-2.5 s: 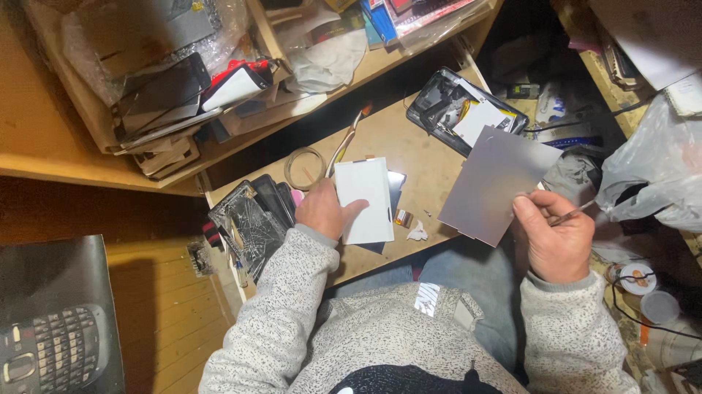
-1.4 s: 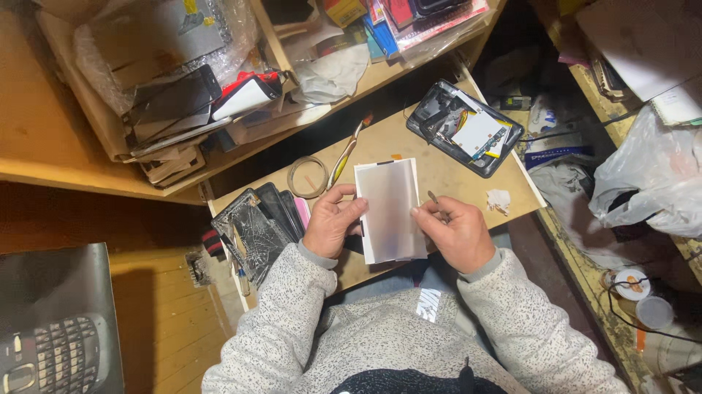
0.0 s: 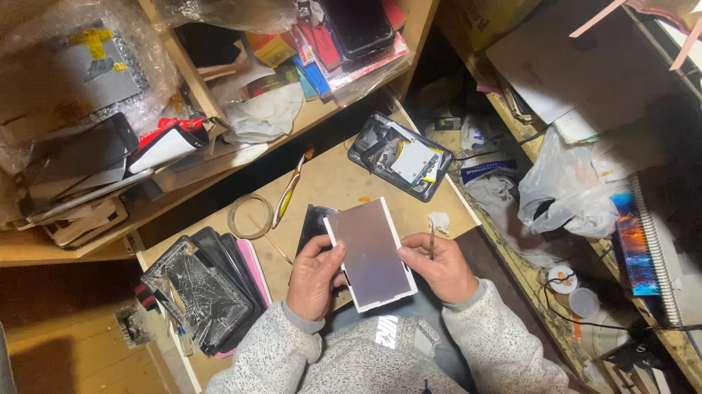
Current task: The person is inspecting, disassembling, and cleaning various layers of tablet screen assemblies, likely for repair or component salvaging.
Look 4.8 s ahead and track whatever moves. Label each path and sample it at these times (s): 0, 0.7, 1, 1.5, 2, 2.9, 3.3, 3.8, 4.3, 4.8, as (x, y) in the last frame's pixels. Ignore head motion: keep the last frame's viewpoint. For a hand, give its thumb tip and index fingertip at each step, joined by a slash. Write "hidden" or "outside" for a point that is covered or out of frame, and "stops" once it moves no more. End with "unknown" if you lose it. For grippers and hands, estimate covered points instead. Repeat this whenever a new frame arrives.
grey translucent film sheet: (370, 253) (468, 188) (456, 172) (421, 151) (415, 159) (407, 164) stops
white backlight panel: (370, 255) (468, 190) (456, 174) (421, 153) (415, 161) (407, 165) stops
black LCD panel with orange flex cable: (315, 224) (315, 224) (315, 224) (315, 224) (315, 224) (242, 314) (114, 380) hidden hidden hidden
thin metal pry tool: (431, 241) (544, 190) (518, 173) (462, 131) (445, 143) (351, 240) (340, 233) (362, 225) (367, 220) (382, 227)
left hand: (340, 247)/(340, 239) (381, 161)/(368, 153) (375, 161)/(363, 147) (360, 145)/(349, 155) (327, 200)/(317, 187) (304, 284)/(306, 249) (304, 278)/(303, 254) (290, 275)/(298, 269) (297, 275)/(304, 276) (288, 295)/(301, 271)
right hand: (402, 251)/(400, 242) (497, 195)/(499, 191) (484, 176)/(486, 172) (444, 148)/(446, 152) (440, 148)/(443, 144) (347, 258)/(355, 243) (326, 252)/(334, 240) (346, 242)/(339, 228) (344, 241)/(342, 234) (357, 249)/(349, 235)

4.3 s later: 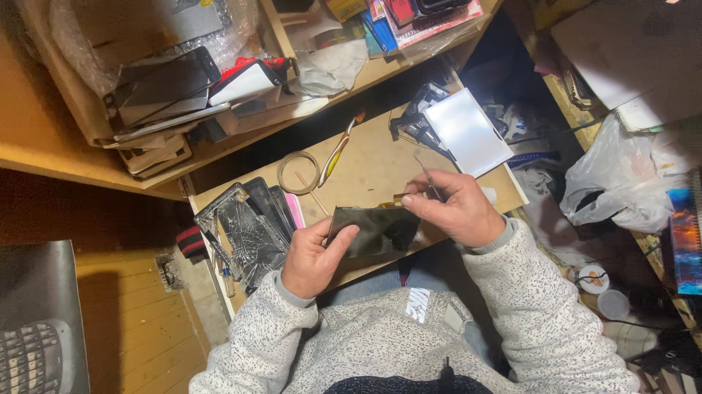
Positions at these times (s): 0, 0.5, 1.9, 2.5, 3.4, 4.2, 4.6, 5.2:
black LCD panel with orange flex cable: (375, 231) (358, 188) (377, 217) (375, 220) (385, 229) (386, 239) (371, 235) (382, 240)
thin metal pry tool: (430, 181) (443, 189) (385, 239) (382, 253) (428, 182) (440, 180) (436, 195) (447, 210)
left hand: (355, 227)/(361, 229) (350, 241)/(364, 221) (351, 219)/(352, 197) (349, 218)/(351, 197) (352, 226)/(355, 207) (352, 226)/(355, 204) (343, 221)/(345, 198) (330, 199)/(328, 173)
right hand: (404, 199)/(402, 192) (416, 208)/(408, 195) (400, 232)/(387, 219) (398, 236)/(388, 218) (406, 197)/(402, 199) (415, 204)/(413, 204) (411, 212)/(405, 206) (421, 229)/(418, 227)

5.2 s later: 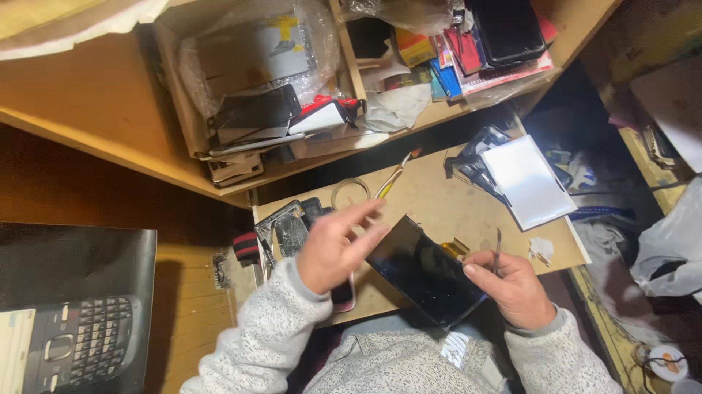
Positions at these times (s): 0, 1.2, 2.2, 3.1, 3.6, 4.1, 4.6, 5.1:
black LCD panel with orange flex cable: (429, 273) (456, 281) (511, 324) (513, 321) (514, 318) (513, 315) (511, 320) (530, 304)
thin metal pry tool: (497, 253) (529, 273) (598, 336) (595, 335) (595, 332) (594, 327) (595, 329) (625, 322)
silver screen panel with yellow tape: (247, 55) outside (546, 183) (544, 191) (550, 190) (584, 162) (604, 131) (535, 180)
left hand: (381, 226)/(382, 201) (253, 42)/outside (511, 204)/(579, 171) (514, 211)/(571, 179) (534, 209)/(578, 182) (559, 197)/(609, 138) (578, 172)/(633, 97) (510, 208)/(563, 164)
right hand: (467, 268)/(464, 265) (492, 283)/(489, 279) (557, 339)/(552, 331) (555, 337)/(550, 331) (556, 335)/(551, 327) (556, 331)/(550, 324) (556, 333)/(551, 326) (575, 324)/(577, 318)

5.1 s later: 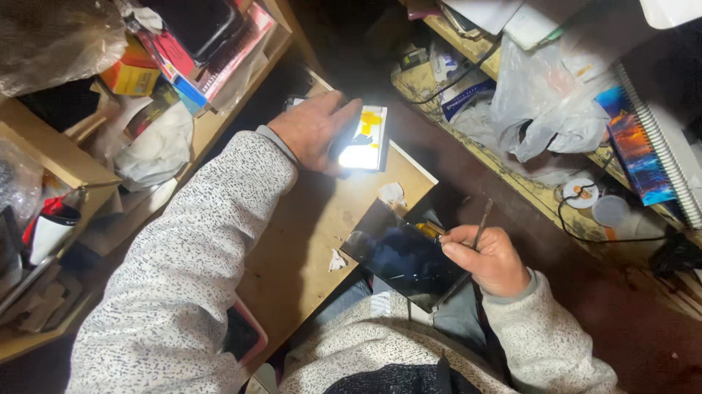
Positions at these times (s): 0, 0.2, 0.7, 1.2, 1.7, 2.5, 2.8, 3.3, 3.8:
black LCD panel with orange flex cable: (404, 254) (407, 251) (416, 248) (408, 249) (376, 242) (366, 254) (333, 262) (338, 255) (364, 238)
thin metal pry tool: (482, 225) (486, 223) (496, 222) (489, 218) (444, 216) (428, 226) (386, 227) (404, 237) (436, 224)
silver screen panel with yellow tape: (349, 136) (346, 138) (343, 141) (330, 139) stops
cracked touchscreen glass in frame: hidden hidden hidden hidden (116, 389) (144, 361) (136, 365) (180, 338) (211, 308)
left hand: (344, 175)/(361, 108) (344, 177)/(362, 114) (341, 182)/(358, 113) (203, 264)/(202, 221) (132, 381)/(118, 366) (149, 349)/(148, 349) (141, 357)/(137, 353) (177, 329)/(172, 320) (200, 304)/(197, 297)
right hand: (446, 251)/(446, 243) (452, 247)/(450, 239) (462, 244)/(458, 235) (455, 243)/(454, 233) (415, 233)/(414, 221) (401, 246)/(399, 235) (365, 251)/(363, 243) (372, 249)/(374, 241) (401, 234)/(401, 226)

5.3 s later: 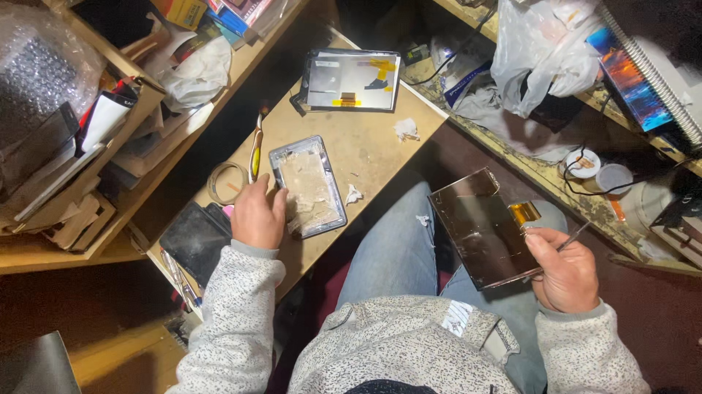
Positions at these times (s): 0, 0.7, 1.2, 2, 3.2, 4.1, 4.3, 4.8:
black LCD panel with orange flex cable: (485, 228) (452, 207) (462, 198) (526, 218) (453, 242) (458, 191) (454, 164) (434, 171)
thin metal pry tool: (570, 240) (524, 208) (527, 196) (600, 219) (526, 216) (564, 192) (558, 164) (537, 163)
left hand: (286, 189)/(273, 176) (355, 179)/(349, 182) (435, 188)/(434, 180) (510, 185)/(515, 179) (401, 198)/(415, 188) (403, 158)/(412, 148) (401, 136)/(410, 126) (377, 146)/(392, 136)
right hand: (533, 238)/(530, 230) (490, 212)/(488, 206) (490, 198)/(486, 194) (549, 223)/(548, 218) (493, 229)/(483, 223) (520, 200)/(515, 193) (512, 180)/(507, 174) (495, 179)/(489, 172)

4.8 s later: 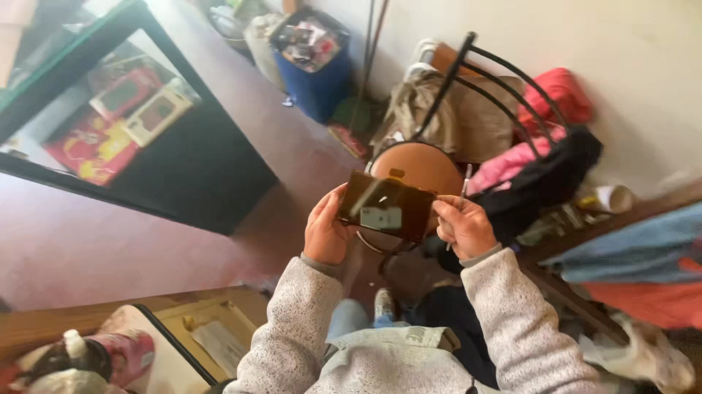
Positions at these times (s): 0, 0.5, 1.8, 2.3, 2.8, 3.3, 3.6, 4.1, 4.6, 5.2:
black LCD panel with orange flex cable: (386, 207) (371, 231) (364, 181) hidden hidden hidden hidden hidden hidden hidden
thin metal pry tool: (465, 186) (439, 215) (421, 177) (389, 279) hidden hidden hidden (299, 371) (301, 309) (309, 359)
left hand: (335, 195)/(347, 184) (325, 221)/(336, 211) (322, 244)/(318, 236) (362, 314)/(367, 321) (383, 389)/(387, 345) (330, 391)/(346, 374) (313, 363)/(329, 354) (269, 361)/(290, 356) (305, 322)/(321, 326) (313, 368)/(326, 376)
right hand: (437, 204)/(432, 199) (417, 225)/(414, 221) (407, 178)/(402, 183) (380, 281)/(368, 286) (379, 366)/(373, 371) outside/(327, 393) (337, 377)/(328, 362) (321, 385)/(312, 390) (318, 333)/(326, 325) (322, 319)/(314, 324)

